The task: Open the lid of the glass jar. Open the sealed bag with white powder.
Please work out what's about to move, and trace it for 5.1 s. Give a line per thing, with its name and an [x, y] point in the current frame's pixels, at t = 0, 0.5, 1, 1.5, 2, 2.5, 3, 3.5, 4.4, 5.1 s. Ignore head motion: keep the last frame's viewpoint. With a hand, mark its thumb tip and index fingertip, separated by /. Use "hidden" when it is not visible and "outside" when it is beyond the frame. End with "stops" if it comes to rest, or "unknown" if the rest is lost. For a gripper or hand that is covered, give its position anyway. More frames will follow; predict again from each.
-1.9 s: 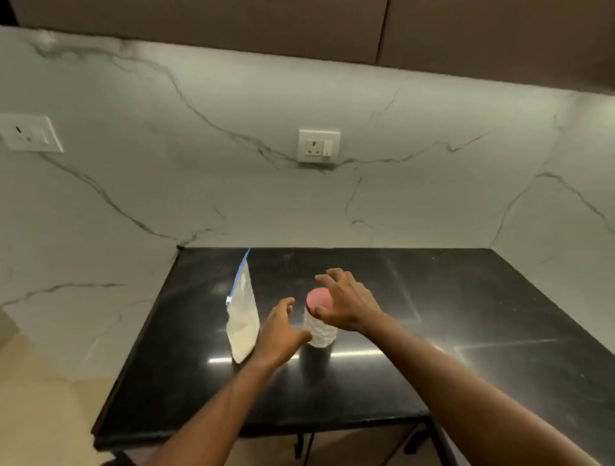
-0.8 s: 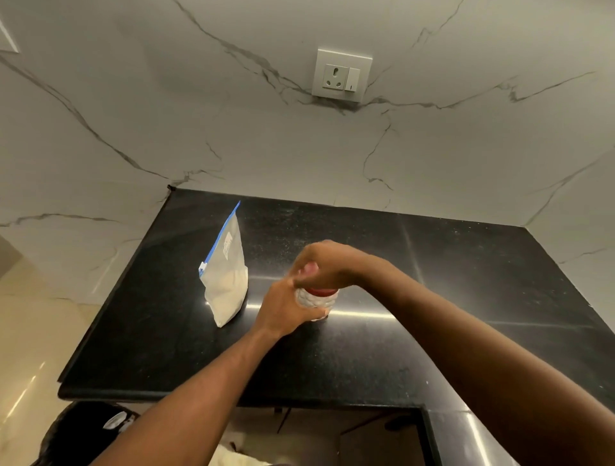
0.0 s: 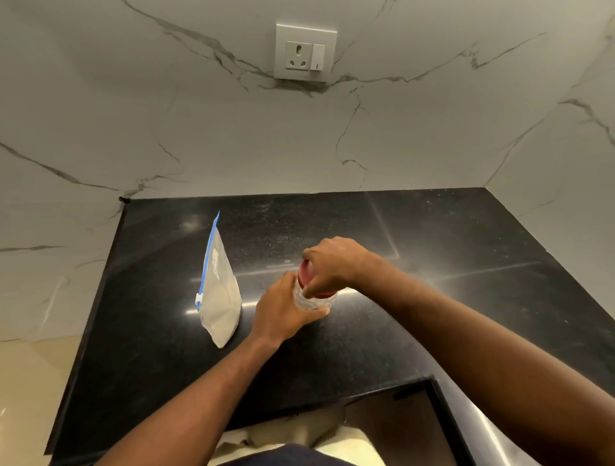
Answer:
red jar lid: [310, 277] [348, 236] [348, 269] stops
plastic bag with blue zipper: [218, 286] [218, 286] [218, 286] [218, 286] [221, 300] [217, 290] [217, 291] [216, 290] [216, 285] [211, 280]
textured glass jar: [313, 297] [317, 282] [304, 266] stops
left hand: [331, 308]/[306, 280] [331, 306]/[301, 279] [324, 288]/[288, 260] [270, 297]/[264, 291] [203, 314]/[191, 309] [199, 317]/[187, 312] [168, 296]/[169, 278] [200, 258]/[202, 252] [173, 252]/[177, 251] [216, 212]/[215, 227]
right hand: [300, 291]/[308, 264] [337, 255]/[349, 224] [338, 287]/[355, 281] [270, 259]/[265, 253] [196, 292]/[173, 302] [220, 236]/[206, 237] [206, 228]/[210, 223] [208, 251]/[207, 252] [227, 241]/[217, 247] [224, 243]/[233, 227]

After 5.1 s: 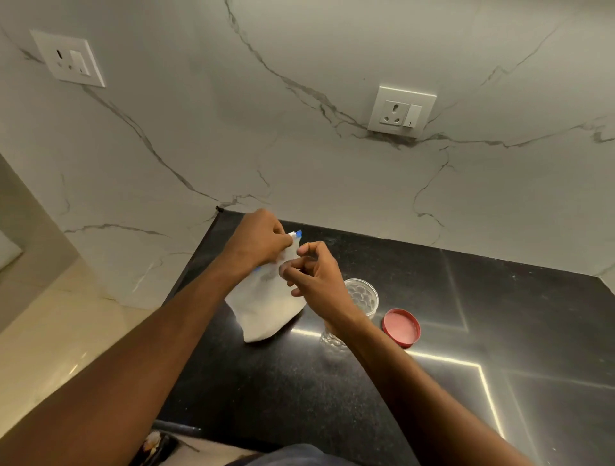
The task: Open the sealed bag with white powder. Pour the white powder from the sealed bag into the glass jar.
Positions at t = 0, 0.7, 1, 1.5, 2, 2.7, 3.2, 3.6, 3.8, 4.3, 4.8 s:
plastic bag with blue zipper: [266, 296] [386, 221] [414, 244] [439, 258] [428, 266] [417, 256] [414, 255] stops
left hand: [286, 237]/[282, 249] [403, 167]/[396, 177] [437, 190]/[432, 201] [393, 225]/[394, 233] [364, 245]/[367, 249] [351, 239]/[355, 242] [348, 241]/[354, 243] [346, 243]/[352, 243] [346, 245]/[350, 246] stops
right hand: [285, 265]/[296, 253] [427, 236]/[417, 241] [451, 258]/[443, 264] [517, 240]/[506, 257] [498, 227]/[495, 241] [479, 212]/[483, 226] [472, 207]/[478, 222] [470, 206]/[473, 221] [470, 204]/[472, 221] stops

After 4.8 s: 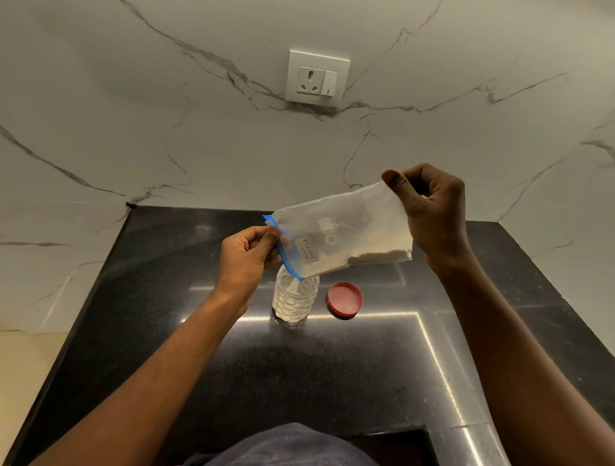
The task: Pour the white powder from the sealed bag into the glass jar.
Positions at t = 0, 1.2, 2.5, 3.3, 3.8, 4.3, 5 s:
right hand: [386, 172]/[391, 187] [373, 175]/[381, 186] [376, 169]/[382, 181] [378, 166]/[384, 178] [377, 168]/[384, 180] [373, 170]/[377, 181] [371, 169]/[376, 178]

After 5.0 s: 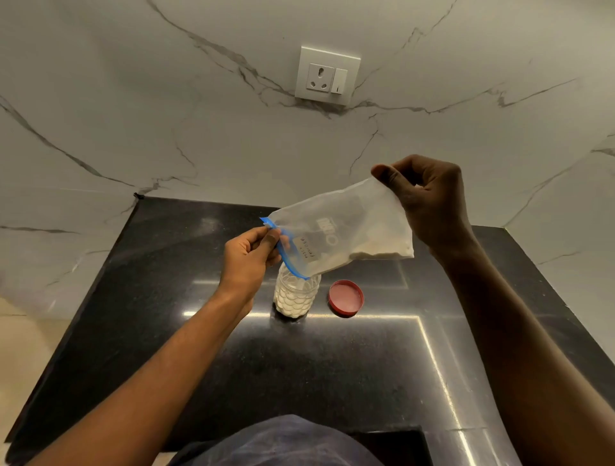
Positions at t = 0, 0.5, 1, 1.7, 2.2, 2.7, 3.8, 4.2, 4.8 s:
plastic bag with blue zipper: [340, 227] [343, 224] [341, 225] [338, 226] [337, 228] [328, 232] [322, 224] [317, 227] [317, 224]
left hand: [276, 231]/[281, 227] [277, 233]/[282, 227] [275, 234]/[280, 229] [274, 235]/[279, 230] [273, 237]/[279, 233] [267, 244]/[273, 239] [262, 246]/[266, 239] stops
right hand: [377, 166]/[381, 176] [375, 162]/[380, 175] [372, 162]/[377, 174] [367, 164]/[371, 176] [362, 166]/[367, 177] [364, 253]/[385, 183] [374, 231]/[374, 227] [367, 232]/[369, 225] [368, 234]/[365, 227]

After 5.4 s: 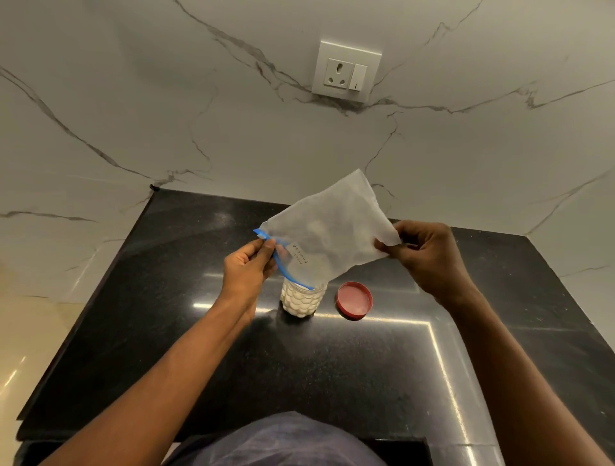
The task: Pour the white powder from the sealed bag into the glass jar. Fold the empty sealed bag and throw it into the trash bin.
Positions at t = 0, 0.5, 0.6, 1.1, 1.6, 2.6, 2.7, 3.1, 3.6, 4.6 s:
plastic bag with blue zipper: [331, 230] [333, 226] [332, 231] [357, 206] [367, 230] [350, 248] [352, 246] [374, 231] [388, 233] [361, 240]
left hand: [271, 244]/[276, 237] [272, 241]/[277, 234] [272, 242]/[276, 236] [304, 145]/[306, 159] [365, 184]/[349, 188] [372, 196]/[376, 196] [375, 191]/[377, 195] [354, 181]/[360, 184] [332, 177]/[340, 175] [325, 231]/[328, 213]
right hand: [381, 239]/[381, 231] [387, 238]/[385, 229] [384, 240]/[383, 233] [382, 276]/[381, 258] [416, 241]/[440, 208] [390, 188]/[379, 192] [393, 185]/[382, 192] [436, 163]/[423, 176] [458, 161]/[443, 179] [390, 254]/[385, 235]

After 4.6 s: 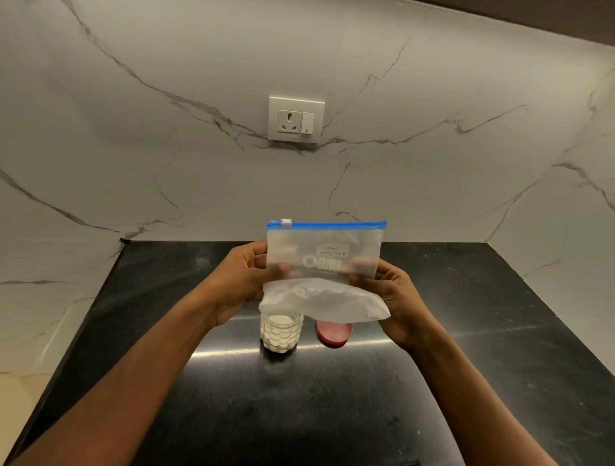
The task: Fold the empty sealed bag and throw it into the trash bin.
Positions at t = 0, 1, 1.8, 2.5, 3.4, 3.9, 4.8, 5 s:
plastic bag with blue zipper: [325, 269] [315, 273] [317, 283] [300, 287] [313, 299] [312, 302] [301, 310] [276, 304]
left hand: [289, 266]/[292, 248] [294, 253]/[301, 252] [310, 279]/[308, 275] [307, 274]/[313, 274] [292, 302]/[313, 285] [308, 305]/[291, 284] [293, 311]/[292, 296] [258, 289]/[252, 283]
right hand: [353, 279]/[347, 262] [352, 290]/[336, 288] [321, 280]/[324, 268] [311, 301]/[302, 263] [330, 303]/[323, 293] [341, 297]/[326, 304] [309, 312]/[310, 310] [291, 318]/[293, 324]

